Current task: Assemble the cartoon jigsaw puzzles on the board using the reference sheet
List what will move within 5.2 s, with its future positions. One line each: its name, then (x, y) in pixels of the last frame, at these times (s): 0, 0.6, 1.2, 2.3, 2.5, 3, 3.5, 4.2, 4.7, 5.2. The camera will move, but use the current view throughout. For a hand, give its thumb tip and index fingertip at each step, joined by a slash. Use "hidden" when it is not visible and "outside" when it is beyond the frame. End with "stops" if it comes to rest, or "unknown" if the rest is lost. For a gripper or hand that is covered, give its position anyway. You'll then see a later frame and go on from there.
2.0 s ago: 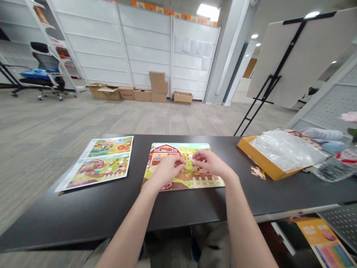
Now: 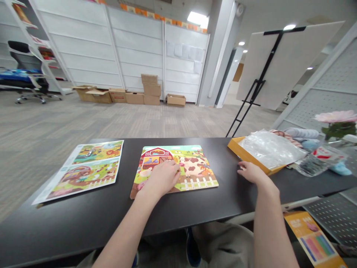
pink and orange jigsaw piece: (242, 167) (243, 174) (225, 166) (205, 167) (206, 167) (204, 169) hidden hidden hidden hidden
left hand: (178, 171)/(177, 175) (177, 171)/(175, 176) (180, 172)/(178, 177) (189, 178)/(187, 179) (189, 177)/(187, 179) (189, 178)/(187, 180) (179, 171)/(179, 169) (141, 168)/(138, 170) (140, 170)/(138, 173) (121, 153)/(122, 157)
right hand: (239, 171)/(237, 165) (240, 177)/(239, 170) (226, 163)/(226, 158) (205, 166)/(203, 164) (206, 168)/(204, 162) (203, 172)/(204, 170) (222, 155)/(220, 155) (207, 163)/(208, 164) (205, 161)/(209, 164) (214, 161)/(215, 163)

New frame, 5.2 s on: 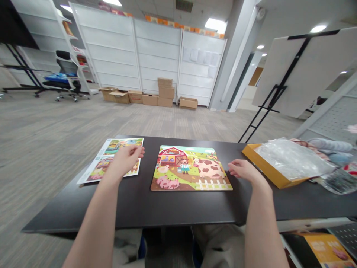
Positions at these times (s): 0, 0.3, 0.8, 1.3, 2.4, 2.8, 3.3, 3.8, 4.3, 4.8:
yellow-green jigsaw piece with small animals: hidden hidden hidden hidden (128, 165) (128, 165) (128, 167) (186, 163) (220, 154) (216, 158)
left hand: (146, 149)/(145, 152) (157, 157)/(156, 156) (169, 158)/(165, 157) unknown
right hand: (228, 165)/(228, 168) (229, 166)/(228, 170) (222, 168)/(224, 173) (219, 170)/(220, 175) (216, 163)/(218, 164) (215, 164)/(217, 165) (216, 164)/(217, 165) (198, 161)/(196, 161) (221, 154)/(224, 154) (217, 157)/(217, 156)

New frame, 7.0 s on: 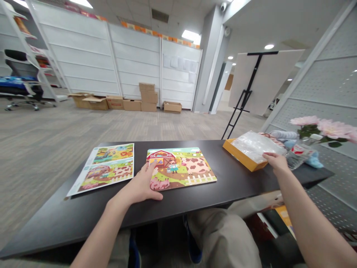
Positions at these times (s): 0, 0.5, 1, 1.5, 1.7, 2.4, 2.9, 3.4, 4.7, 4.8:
clear plastic bag: (257, 146) (257, 146) (266, 137) (170, 134) (158, 131) (127, 166) (119, 165) stops
bunch of barn and pig jigsaw pieces: hidden hidden hidden hidden hidden (163, 175) (168, 176) (171, 175) (168, 170) (168, 172)
left hand: (161, 194)/(157, 163) (164, 188)/(161, 163) (168, 187)/(163, 163) (157, 147)/(151, 145) (146, 150)/(137, 143) (121, 159)/(117, 151) (172, 187)/(173, 177) (171, 176)/(169, 177) (162, 173)/(162, 173) (162, 175)/(162, 175)
right hand: (263, 153)/(265, 156) (259, 156)/(262, 154) (262, 136)/(264, 132) (179, 145)/(176, 140) (161, 159)/(155, 152) (184, 188)/(180, 170) (184, 187)/(180, 170) (175, 187)/(173, 176) (174, 171)/(168, 169) (174, 172)/(167, 170)

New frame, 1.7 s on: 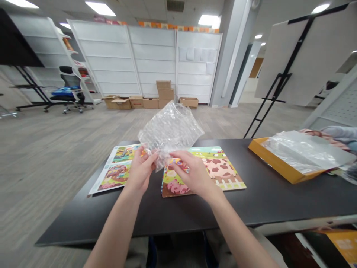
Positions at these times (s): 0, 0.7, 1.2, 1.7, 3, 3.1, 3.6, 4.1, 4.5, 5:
clear plastic bag: (171, 131) (141, 167) (133, 167) stops
bunch of barn and pig jigsaw pieces: hidden (177, 179) (183, 180) (186, 179) (183, 173) (183, 175) (184, 178) (185, 178) (184, 175) (183, 174)
left hand: (158, 153)/(149, 144) (133, 161)/(131, 153) (186, 195)/(188, 183) (186, 183)/(184, 183) (175, 178)/(176, 177) (175, 180)/(176, 180) (173, 181)/(179, 174) (173, 179)/(179, 176) (176, 179)/(179, 178) (176, 186)/(176, 172)
right hand: (173, 165)/(166, 157) (201, 197)/(195, 174) (201, 196)/(196, 175) (189, 196)/(187, 181) (188, 176)/(182, 173) (189, 178)/(181, 175) (190, 177)/(178, 172) (195, 175)/(182, 171) (186, 178)/(184, 175) (190, 170)/(184, 170)

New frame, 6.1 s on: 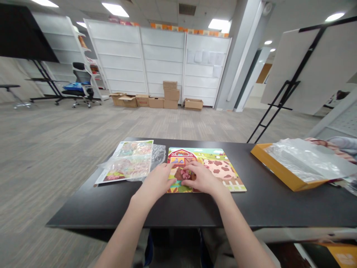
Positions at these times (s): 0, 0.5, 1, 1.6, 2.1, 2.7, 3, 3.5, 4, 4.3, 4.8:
bunch of barn and pig jigsaw pieces: (184, 174) (184, 173) (185, 172) (185, 169) (184, 167) (182, 163) (184, 159) (190, 158) (188, 164) (183, 166) (182, 169)
left hand: (175, 177)/(176, 167) (173, 177)/(172, 170) (173, 176)/(174, 169) (178, 165)/(178, 155) (176, 164)/(176, 154) (174, 164)/(175, 154) (178, 158)/(179, 152) (190, 163)/(187, 154) (185, 169)/(184, 168) (175, 165)/(177, 165) (173, 184)/(174, 171)
right hand: (183, 184)/(182, 174) (184, 181)/(185, 174) (184, 180)/(186, 175) (184, 180)/(185, 175) (178, 183)/(182, 163) (182, 175)/(183, 163) (189, 164)/(192, 153) (197, 154)/(199, 156) (193, 161)/(194, 159) (187, 171)/(189, 170) (186, 174)/(189, 170)

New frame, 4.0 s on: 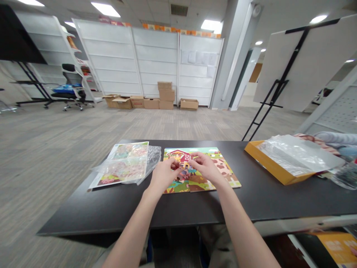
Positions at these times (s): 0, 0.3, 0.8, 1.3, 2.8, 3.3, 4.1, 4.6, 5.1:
clear plastic bag: (131, 165) (131, 165) (131, 165) (131, 165) (131, 165) (141, 164) (157, 163) (156, 163) (154, 168)
bunch of barn and pig jigsaw pieces: (183, 164) (179, 167) (178, 170) (177, 171) (184, 163) (184, 160) (164, 170) (157, 170) (156, 172)
left hand: (180, 169)/(180, 168) (171, 166)/(173, 166) (169, 184)/(170, 172) (173, 179)/(174, 167) (186, 168)/(185, 157) (148, 165)/(150, 163) (154, 158)/(155, 156) (157, 156)/(158, 155) (151, 166)/(155, 163)
right hand: (188, 161)/(189, 159) (183, 171)/(185, 169) (182, 174)/(184, 170) (181, 176)/(182, 172) (184, 168)/(183, 159) (179, 161)/(185, 154) (185, 156)/(183, 155) (180, 173)/(180, 167) (181, 173)/(179, 163)

